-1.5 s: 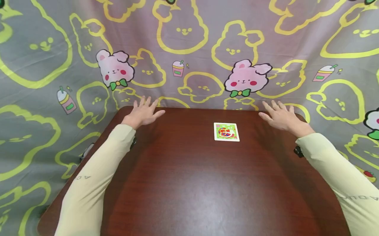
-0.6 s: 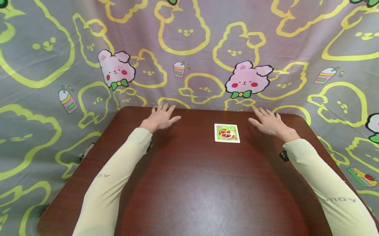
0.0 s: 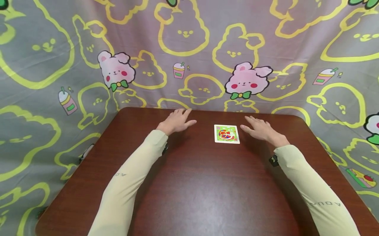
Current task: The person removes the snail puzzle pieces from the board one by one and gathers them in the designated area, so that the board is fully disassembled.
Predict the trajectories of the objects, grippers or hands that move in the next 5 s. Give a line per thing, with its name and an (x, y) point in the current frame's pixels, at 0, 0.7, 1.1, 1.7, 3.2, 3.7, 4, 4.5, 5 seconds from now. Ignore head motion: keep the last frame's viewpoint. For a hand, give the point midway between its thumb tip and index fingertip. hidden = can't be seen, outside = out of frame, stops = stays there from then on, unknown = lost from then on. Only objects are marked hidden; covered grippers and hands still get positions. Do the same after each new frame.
white snail puzzle board: (227, 134) (227, 134) (226, 134) (224, 135) (217, 142) (216, 143) (216, 144) (215, 146) (214, 146)
left hand: (193, 115) (207, 124) (214, 130) (218, 135) (211, 141) (210, 143) unknown
right hand: (243, 122) (238, 130) (232, 134) (230, 136) (224, 143) (223, 144) (222, 145) stops

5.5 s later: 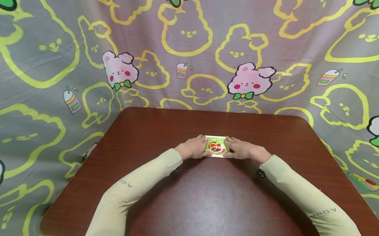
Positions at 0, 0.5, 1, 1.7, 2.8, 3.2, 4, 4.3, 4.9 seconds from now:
left hand: (210, 147) (208, 151) (209, 147) (209, 146) (209, 142) (209, 142) (212, 141) stops

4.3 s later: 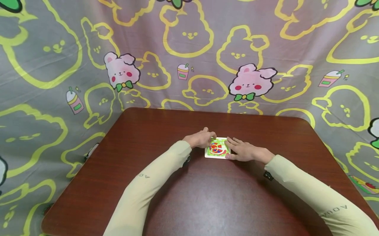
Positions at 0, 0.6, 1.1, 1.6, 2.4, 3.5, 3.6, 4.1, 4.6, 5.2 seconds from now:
pink and green corner puzzle piece: (211, 140) (211, 140) (210, 139) (208, 139) (197, 134) (176, 132) (175, 133) (173, 136) (171, 138) (169, 139)
left hand: (214, 142) (213, 140) (211, 139) (210, 134) (199, 131) (177, 128) (176, 129) (175, 132) (172, 135) (169, 137)

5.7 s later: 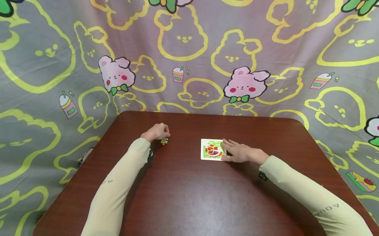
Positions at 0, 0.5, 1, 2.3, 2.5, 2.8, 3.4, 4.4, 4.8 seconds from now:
left hand: (168, 136) (178, 133) (188, 134) (209, 143) (211, 144) (211, 144) (212, 145) (211, 144) (212, 141)

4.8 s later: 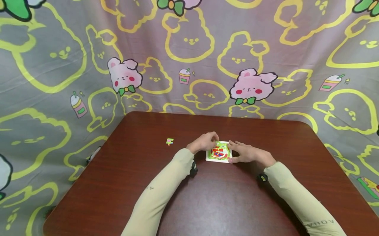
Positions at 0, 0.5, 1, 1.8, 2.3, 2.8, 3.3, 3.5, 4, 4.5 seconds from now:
green edge puzzle piece: (218, 144) (218, 144) (217, 140) (204, 141) (194, 139) (187, 140) (185, 142) (185, 142) stops
left hand: (217, 143) (218, 143) (215, 139) (202, 139) (193, 137) (186, 138) (183, 141) (182, 141) stops

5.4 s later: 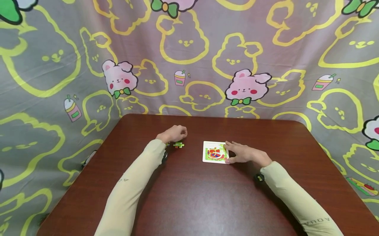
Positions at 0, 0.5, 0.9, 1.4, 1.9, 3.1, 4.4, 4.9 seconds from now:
left hand: (185, 136) (195, 136) (205, 139) (214, 141) (218, 145) (220, 146) stops

